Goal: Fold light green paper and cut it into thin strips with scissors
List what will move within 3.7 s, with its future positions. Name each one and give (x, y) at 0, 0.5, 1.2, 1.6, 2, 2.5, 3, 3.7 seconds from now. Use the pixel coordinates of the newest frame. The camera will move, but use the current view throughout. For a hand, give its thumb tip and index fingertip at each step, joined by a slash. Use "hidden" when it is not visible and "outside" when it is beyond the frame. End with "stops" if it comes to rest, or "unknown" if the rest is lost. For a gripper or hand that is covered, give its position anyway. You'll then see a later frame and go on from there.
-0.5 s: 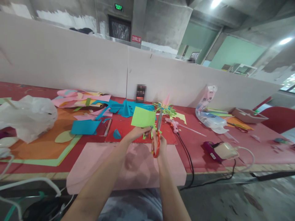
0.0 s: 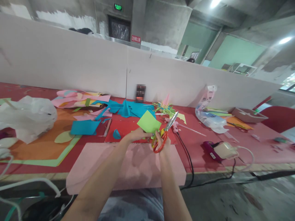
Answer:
light green paper sheet: (149, 122) (135, 111) stops
red-handled scissors: (165, 132) (156, 130) (148, 138) stops
left hand: (154, 135)/(151, 136) (143, 117)/(143, 122) (142, 116)/(142, 122) (142, 116)/(144, 122) stops
right hand: (156, 131)/(158, 136) (152, 130)/(154, 136) (143, 137)/(148, 142) (142, 136)/(147, 142) (143, 136)/(147, 142) (144, 138)/(147, 141) (145, 137)/(148, 142) (144, 135)/(148, 142)

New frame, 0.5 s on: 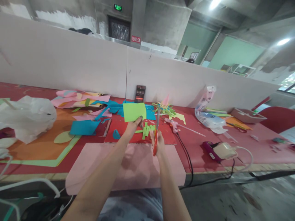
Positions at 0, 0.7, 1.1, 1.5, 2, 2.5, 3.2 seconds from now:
red-handled scissors: (156, 131) (148, 138) stops
right hand: (151, 131)/(154, 136) (143, 137)/(148, 142) (142, 136)/(147, 142) (143, 137)/(147, 142) (144, 138)/(147, 142) (144, 137)/(148, 142) (144, 136)/(147, 142)

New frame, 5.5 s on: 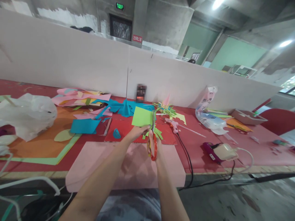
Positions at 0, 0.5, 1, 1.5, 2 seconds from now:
light green paper sheet: (143, 117) (146, 118) (137, 113) (126, 109) (136, 110)
red-handled scissors: (153, 136) (155, 135) (153, 134) (145, 137) (147, 138)
left hand: (151, 126)/(145, 131) (152, 126)/(147, 131) (145, 118)/(145, 121) (136, 113)/(139, 117) (143, 117)/(143, 122)
right hand: (150, 132)/(149, 140) (153, 131)/(151, 140) (148, 132)/(152, 141) (142, 138)/(145, 141) (145, 137)/(147, 141)

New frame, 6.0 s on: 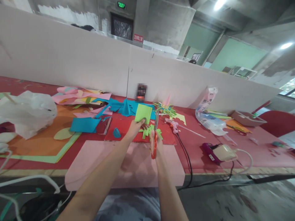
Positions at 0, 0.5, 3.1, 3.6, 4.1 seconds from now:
light green paper sheet: (143, 114) (132, 108) (143, 113) (143, 113) (148, 116)
left hand: (147, 119)/(147, 123) (139, 114)/(139, 116) (144, 117)/(142, 123) (145, 117)/(142, 123) (149, 121)/(145, 125)

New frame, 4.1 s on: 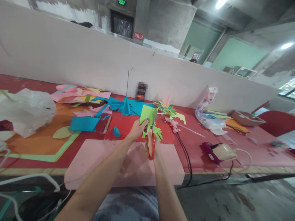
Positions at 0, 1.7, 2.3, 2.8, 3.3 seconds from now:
light green paper sheet: (148, 115) (134, 106) (141, 110) stops
left hand: (149, 120)/(145, 125) (138, 112)/(138, 115) (144, 116)/(143, 119) stops
right hand: (150, 131)/(147, 140) (145, 134)/(147, 139) (145, 136)/(147, 139) stops

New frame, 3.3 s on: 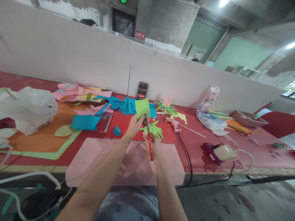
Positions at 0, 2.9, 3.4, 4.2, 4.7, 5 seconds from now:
light green paper sheet: (143, 109) (150, 117) (150, 115) (135, 104) (141, 106) (143, 107)
red-handled scissors: (149, 136) (153, 135) (157, 133) (146, 136) stops
left hand: (146, 115)/(145, 120) (152, 123)/(148, 127) (151, 121)/(147, 126) (140, 111)/(140, 115) (141, 113)/(142, 118) (143, 114)/(143, 119)
right hand: (146, 136)/(148, 140) (151, 131)/(147, 139) (155, 130)/(152, 139) (144, 135)/(145, 139) stops

